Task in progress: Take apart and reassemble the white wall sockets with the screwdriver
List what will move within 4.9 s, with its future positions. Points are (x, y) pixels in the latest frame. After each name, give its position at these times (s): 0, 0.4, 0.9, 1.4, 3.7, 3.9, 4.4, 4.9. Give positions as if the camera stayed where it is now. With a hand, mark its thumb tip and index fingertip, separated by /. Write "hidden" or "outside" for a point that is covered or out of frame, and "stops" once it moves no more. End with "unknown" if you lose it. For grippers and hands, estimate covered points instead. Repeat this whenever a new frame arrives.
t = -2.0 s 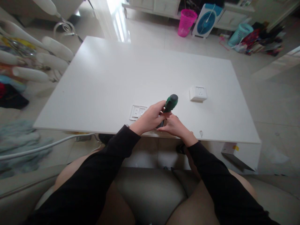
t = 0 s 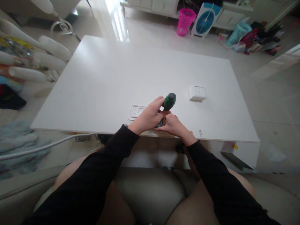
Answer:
green-handled screwdriver: (168, 104) (168, 104) (169, 105) (166, 105) hidden (170, 106) (168, 105) (163, 108)
left hand: (167, 111)/(171, 109) (169, 111)/(173, 101) (170, 111)/(171, 107) (172, 111)/(168, 106) unknown

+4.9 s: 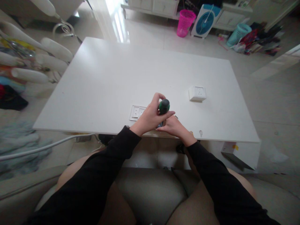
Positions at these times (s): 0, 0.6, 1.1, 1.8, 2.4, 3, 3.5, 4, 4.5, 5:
green-handled screwdriver: (163, 109) (168, 100) (171, 109) (169, 108) (167, 107) (168, 104) (169, 107) (165, 99) (151, 90) (149, 89)
left hand: (173, 113)/(168, 103) (169, 106)/(172, 99) (171, 116)/(172, 108) (170, 114)/(169, 110) (171, 113)/(170, 109) (167, 111)/(171, 105) (169, 114)/(171, 109) (166, 106)/(166, 99) (156, 96)/(151, 90) (155, 94)/(148, 90)
right hand: (155, 129)/(155, 113) (155, 129)/(156, 116) (155, 129)/(155, 115) (155, 129)/(155, 114) (155, 129)/(155, 116) (154, 129)/(154, 113) (154, 129)/(154, 114) (156, 129)/(158, 115) (174, 123)/(174, 112) (177, 117)/(177, 119)

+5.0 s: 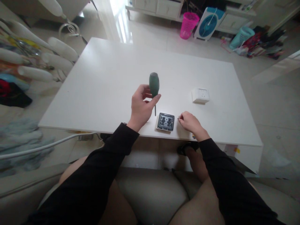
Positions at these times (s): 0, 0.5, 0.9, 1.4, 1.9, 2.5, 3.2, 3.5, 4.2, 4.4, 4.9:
green-handled screwdriver: (154, 90) (150, 90) (148, 89) (148, 89) (148, 88) (150, 89) (152, 89) (154, 89) (155, 90) stops
small screw: (179, 119) (166, 118) (167, 117) (168, 117) (168, 117) (167, 117) (165, 118) (164, 118) (162, 119) (162, 119) hidden
left hand: (160, 95)/(154, 91) (159, 91)/(150, 90) (157, 90)/(148, 90) (157, 90)/(148, 88) (157, 90)/(148, 89) (158, 91)/(149, 89) (162, 93)/(153, 90) (163, 95)/(155, 91) (164, 98)/(157, 93) stops
right hand: (180, 119)/(180, 121) (168, 119)/(166, 119) (166, 119)/(166, 120) (166, 119)/(166, 119) (166, 119)/(166, 119) (166, 119)/(166, 119) (164, 121)/(165, 122) (163, 121)/(165, 122) (162, 123)/(163, 122) (162, 124)/(163, 122) (162, 129)/(166, 114)

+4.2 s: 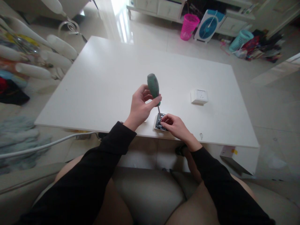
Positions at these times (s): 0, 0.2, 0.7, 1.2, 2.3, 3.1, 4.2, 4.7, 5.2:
green-handled screwdriver: (154, 91) (155, 91) (155, 91) (155, 90) (159, 94) (163, 100) (161, 99) (163, 102) (161, 102)
left hand: (163, 98)/(156, 93) (163, 98)/(156, 93) (163, 100)/(156, 93) (164, 100)/(157, 90) (167, 103)/(158, 96) (168, 108)/(163, 100) (163, 108)/(165, 99) (169, 108)/(166, 103) (167, 108)/(167, 97)
right hand: (161, 123)/(162, 123) (161, 124)/(162, 123) (161, 129)/(165, 114) stops

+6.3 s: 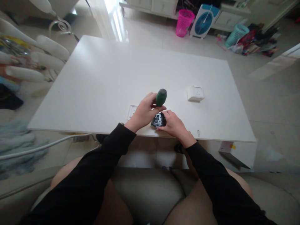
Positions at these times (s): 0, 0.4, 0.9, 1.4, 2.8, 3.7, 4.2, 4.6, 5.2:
left hand: (165, 107)/(162, 103) (164, 107)/(163, 98) (164, 107)/(163, 105) (164, 105)/(162, 96) (151, 90)/(162, 96) (150, 83)/(162, 97) (150, 85)/(162, 92) (152, 85)/(163, 97) (147, 81)/(161, 92)

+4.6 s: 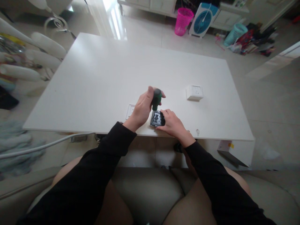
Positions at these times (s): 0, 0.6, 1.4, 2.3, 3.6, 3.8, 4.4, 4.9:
green-handled screwdriver: (156, 102) (154, 101) (139, 93) (140, 96) (141, 98) stops
left hand: (151, 84)/(162, 96) (146, 80)/(160, 92) (124, 65)/(142, 83) (131, 70)/(144, 86) (144, 77)/(142, 90) (144, 77)/(142, 90) (144, 79)/(142, 91) (144, 80)/(142, 90)
right hand: (157, 128)/(159, 113) (157, 128)/(159, 113) (154, 128)/(158, 115) (154, 129)/(155, 115) (153, 126)/(152, 120) (154, 123)/(152, 123) (156, 122)/(155, 125) (159, 130)/(157, 117)

